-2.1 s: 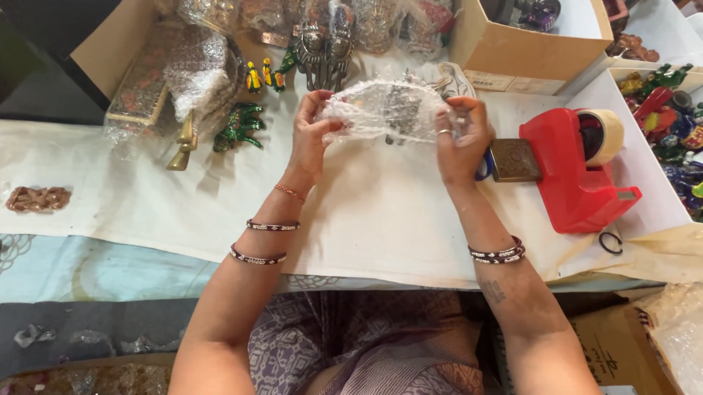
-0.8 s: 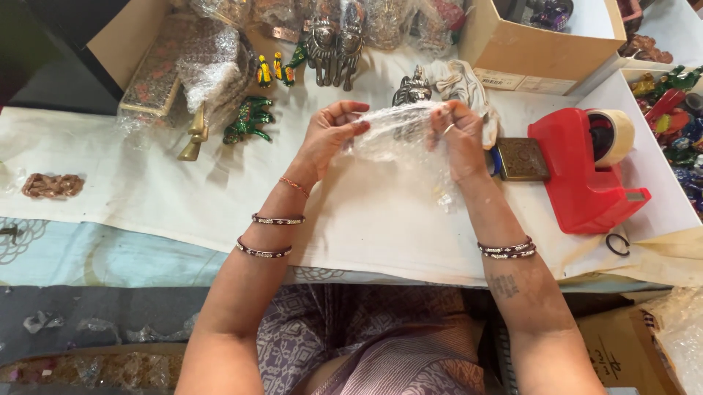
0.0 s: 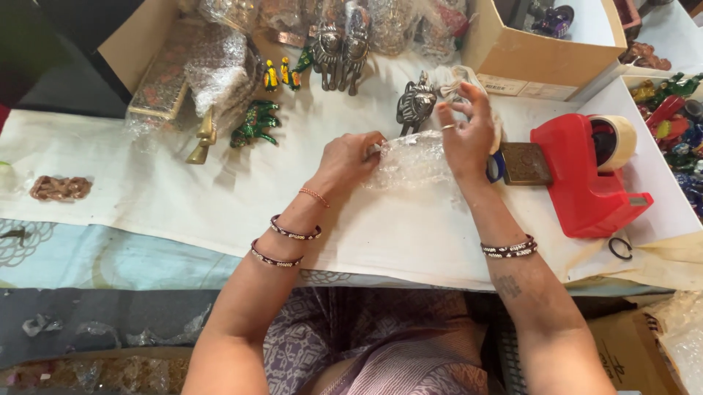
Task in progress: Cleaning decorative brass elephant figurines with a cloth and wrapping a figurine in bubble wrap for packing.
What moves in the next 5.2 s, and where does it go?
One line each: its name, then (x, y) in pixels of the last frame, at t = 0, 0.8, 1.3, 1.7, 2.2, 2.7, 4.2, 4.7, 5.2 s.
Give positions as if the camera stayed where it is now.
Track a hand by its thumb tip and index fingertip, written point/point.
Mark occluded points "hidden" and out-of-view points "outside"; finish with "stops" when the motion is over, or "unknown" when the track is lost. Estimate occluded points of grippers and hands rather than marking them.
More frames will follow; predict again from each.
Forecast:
clear bubble wrap sheet: (412, 161) (406, 156) (376, 136) (373, 138) (379, 150) (392, 142) (376, 134) stops
dark metal lion figurine: (416, 104) (417, 88) (420, 83) stops
left hand: (378, 154)/(382, 146) (377, 138)/(380, 131) (368, 126)/(365, 105) (355, 129)/(356, 96) (366, 142)/(369, 100) (360, 120)/(353, 101) (340, 103)/(336, 108) (354, 113)/(353, 122) (334, 100)/(332, 100)
right hand: (444, 101)/(465, 85) (412, 108)/(437, 68) (384, 129)/(390, 123) (392, 129)/(396, 107) (382, 130)/(383, 124) (417, 99)/(420, 104) (414, 101)/(405, 122) (405, 105)/(401, 126) (408, 105)/(406, 121)

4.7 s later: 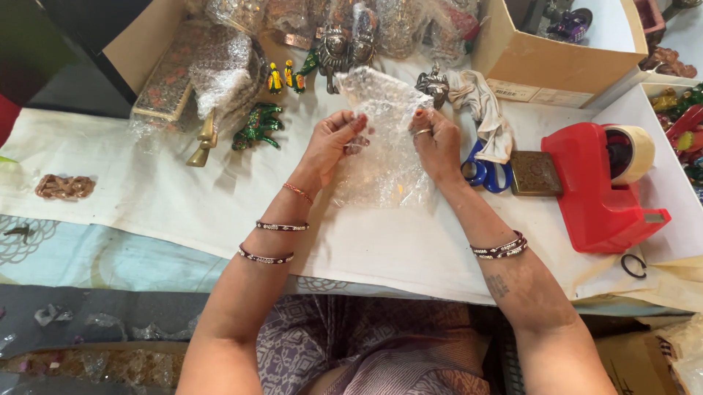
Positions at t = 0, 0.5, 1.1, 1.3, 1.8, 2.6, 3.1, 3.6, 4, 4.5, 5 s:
clear bubble wrap sheet: (384, 138) (383, 134) (383, 137) (383, 146) (377, 166) (377, 168) (378, 167) (375, 175) (380, 172) (383, 165) (382, 170)
left hand: (362, 118)/(361, 127) (342, 104)/(341, 104) (338, 106)/(332, 96) (353, 114)/(344, 91) (364, 135)/(370, 126) (363, 122)/(357, 120) (369, 136)/(371, 109) (362, 132)/(355, 121) (372, 131)/(365, 125) (375, 134)/(367, 126) (375, 133)/(364, 133)
right hand: (414, 111)/(411, 131) (418, 110)/(415, 126) (420, 107)/(413, 127) (412, 113)/(408, 129) (376, 151)/(386, 151) (386, 144)/(393, 144) (385, 142)/(396, 141) (384, 144)/(388, 138) (397, 138)/(395, 136) (401, 128)/(403, 131) (393, 130)/(399, 136)

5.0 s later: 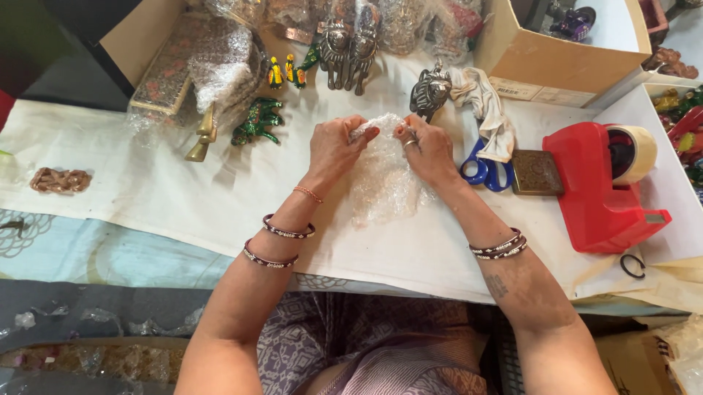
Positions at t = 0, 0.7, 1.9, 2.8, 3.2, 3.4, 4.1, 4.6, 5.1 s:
clear bubble wrap sheet: (384, 168) (380, 145) (380, 143) (376, 149) (357, 130) (360, 127) (378, 137) stops
dark metal lion figurine: (429, 92) (429, 92) (429, 92) (429, 92) (429, 92) (429, 92) (428, 93) (448, 95) (454, 90)
left hand: (379, 130)/(368, 130) (358, 108)/(348, 119) (348, 106)/(343, 118) (355, 108)/(354, 117) (321, 89)/(324, 104) (325, 92)/(330, 103) (342, 104)/(346, 108) (349, 106)/(350, 112) (342, 101)/(342, 110)
right hand: (397, 128)/(402, 133) (410, 120)/(402, 128) (416, 114)/(412, 124) (406, 123)/(406, 135) (402, 136)/(396, 131) (405, 126)/(401, 133) (419, 120)/(426, 80) (459, 106)/(464, 78) (448, 101)/(453, 86)

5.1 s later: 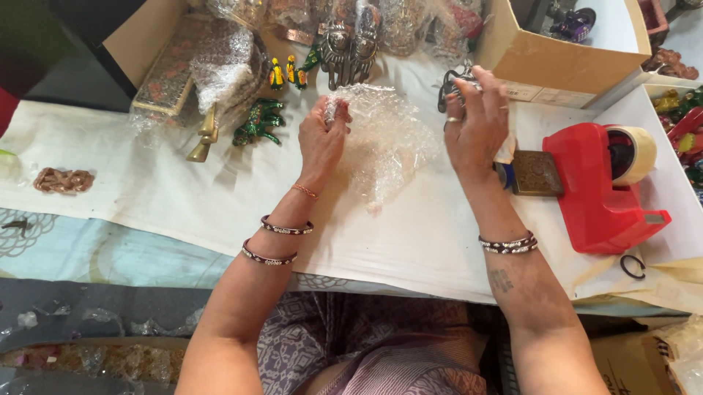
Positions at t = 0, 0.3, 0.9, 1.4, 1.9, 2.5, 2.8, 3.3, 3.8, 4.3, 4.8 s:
clear bubble wrap sheet: (384, 140) (369, 135) (407, 147) (418, 147) (398, 153) (397, 154) (394, 156) (387, 153) (383, 148) (389, 140) (392, 136)
left hand: (346, 101)/(345, 110) (345, 97)/(345, 104) (383, 161)/(389, 154) (386, 167)/(388, 163) (389, 177)/(388, 174) (386, 160)/(386, 149) (369, 147)/(358, 125) (373, 133)/(365, 117) (357, 141)/(352, 97) (387, 145)/(389, 110) (408, 184)/(396, 174)
right hand: (452, 101)/(458, 86) (388, 153)/(403, 117) (445, 126)/(436, 121) (494, 100)/(483, 86) (400, 147)/(396, 123) (420, 114)/(425, 95) (385, 163)/(389, 132) (380, 171)/(391, 110) (381, 157)/(391, 105) (379, 180)/(382, 129) (400, 156)/(393, 131)

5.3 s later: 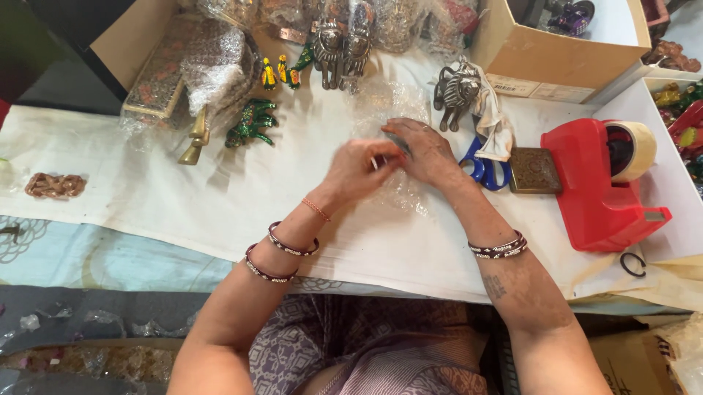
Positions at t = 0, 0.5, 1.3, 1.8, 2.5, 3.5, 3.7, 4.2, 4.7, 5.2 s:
green enamel elephant figurine: (250, 122) (250, 122) (250, 122) (250, 122) (258, 112) (408, 118) (405, 153) (379, 164) (381, 161) (394, 143)
left hand: (397, 166)/(399, 163) (378, 131)/(370, 99) (380, 127)/(357, 93) (373, 136)/(355, 104) (273, 120)/(252, 96) (390, 143)/(409, 122) (396, 159)/(411, 145) (362, 121)/(361, 121) (363, 126)/(356, 126) (374, 158)/(372, 157)
right hand: (393, 151)/(385, 128) (369, 186)/(384, 105) (383, 151)/(399, 112) (379, 155)/(385, 121) (380, 150)/(386, 120) (417, 111)/(408, 94) (430, 105)/(409, 103) (372, 173)/(376, 146) (380, 176)/(374, 139) (392, 154)/(390, 133)

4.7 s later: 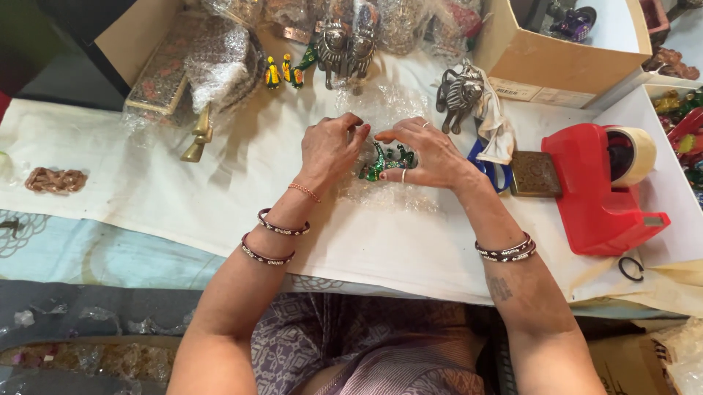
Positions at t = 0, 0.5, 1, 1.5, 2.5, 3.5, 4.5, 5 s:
clear bubble wrap sheet: (388, 148) (392, 141) (385, 123) (381, 127) (384, 129) (386, 131) (386, 139) (388, 142)
green enamel elephant figurine: (388, 162) (400, 144) (396, 138) (395, 156) (396, 153) (394, 152) (389, 142) (388, 147)
left hand: (367, 127)/(360, 126) (378, 159)/(376, 158) (395, 163)/(394, 158) (389, 135)/(381, 133) (391, 159)/(388, 149) (379, 169)/(387, 142) (385, 135)/(368, 124) (370, 130)/(361, 117)
right hand: (384, 177)/(379, 140) (396, 156)/(394, 134) (403, 144)/(397, 134) (397, 163)/(390, 139) (402, 143)/(394, 118) (396, 169)/(396, 140) (402, 144)/(395, 135) (405, 136)/(403, 134)

